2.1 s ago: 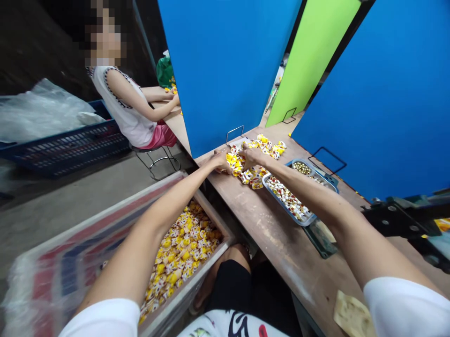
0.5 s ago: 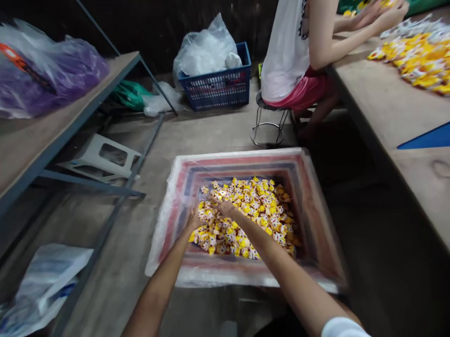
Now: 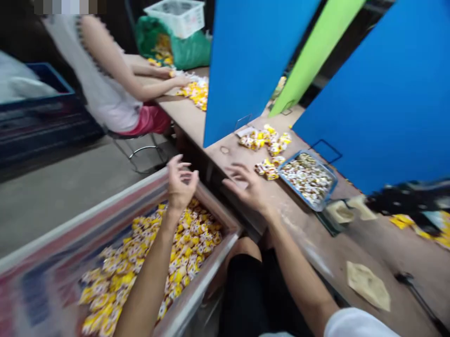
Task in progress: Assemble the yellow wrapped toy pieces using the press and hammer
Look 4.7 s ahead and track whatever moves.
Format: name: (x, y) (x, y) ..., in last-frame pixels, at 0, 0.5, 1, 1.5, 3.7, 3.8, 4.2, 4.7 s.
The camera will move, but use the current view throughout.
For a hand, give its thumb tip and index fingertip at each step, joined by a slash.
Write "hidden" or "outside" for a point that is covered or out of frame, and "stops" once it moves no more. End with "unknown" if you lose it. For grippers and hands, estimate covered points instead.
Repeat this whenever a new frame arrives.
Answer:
handful of yellow toy pieces: (269, 168) (269, 168) (254, 160) (247, 163) hidden hidden hidden hidden
left hand: (197, 173)/(183, 156) (275, 176)/(276, 160) (261, 173)/(258, 149) (257, 174)/(254, 159) (248, 170)/(239, 147) (251, 165)/(244, 136) (258, 160)/(249, 136) (254, 157)/(250, 143)
right hand: (228, 183)/(225, 168) (275, 147)/(281, 133) (272, 166)/(265, 148) (261, 173)/(258, 149) (273, 142)/(277, 130) unknown

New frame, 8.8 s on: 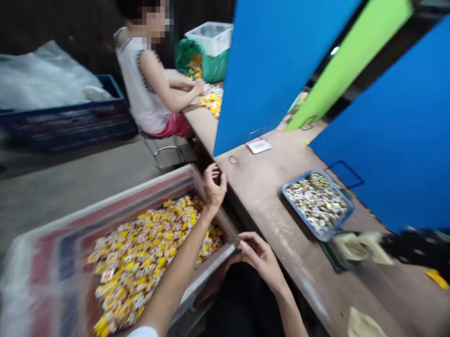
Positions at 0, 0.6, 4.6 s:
left hand: (221, 173)/(212, 164) (214, 144)/(208, 139) (305, 192)/(296, 186)
right hand: (243, 244)/(239, 238) (279, 267)/(266, 259) outside

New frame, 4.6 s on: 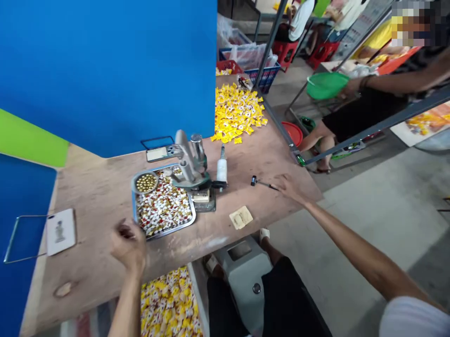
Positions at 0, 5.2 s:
small black hammer: (266, 184) (309, 108)
left hand: (142, 221)/(136, 219) (274, 77)/(269, 84)

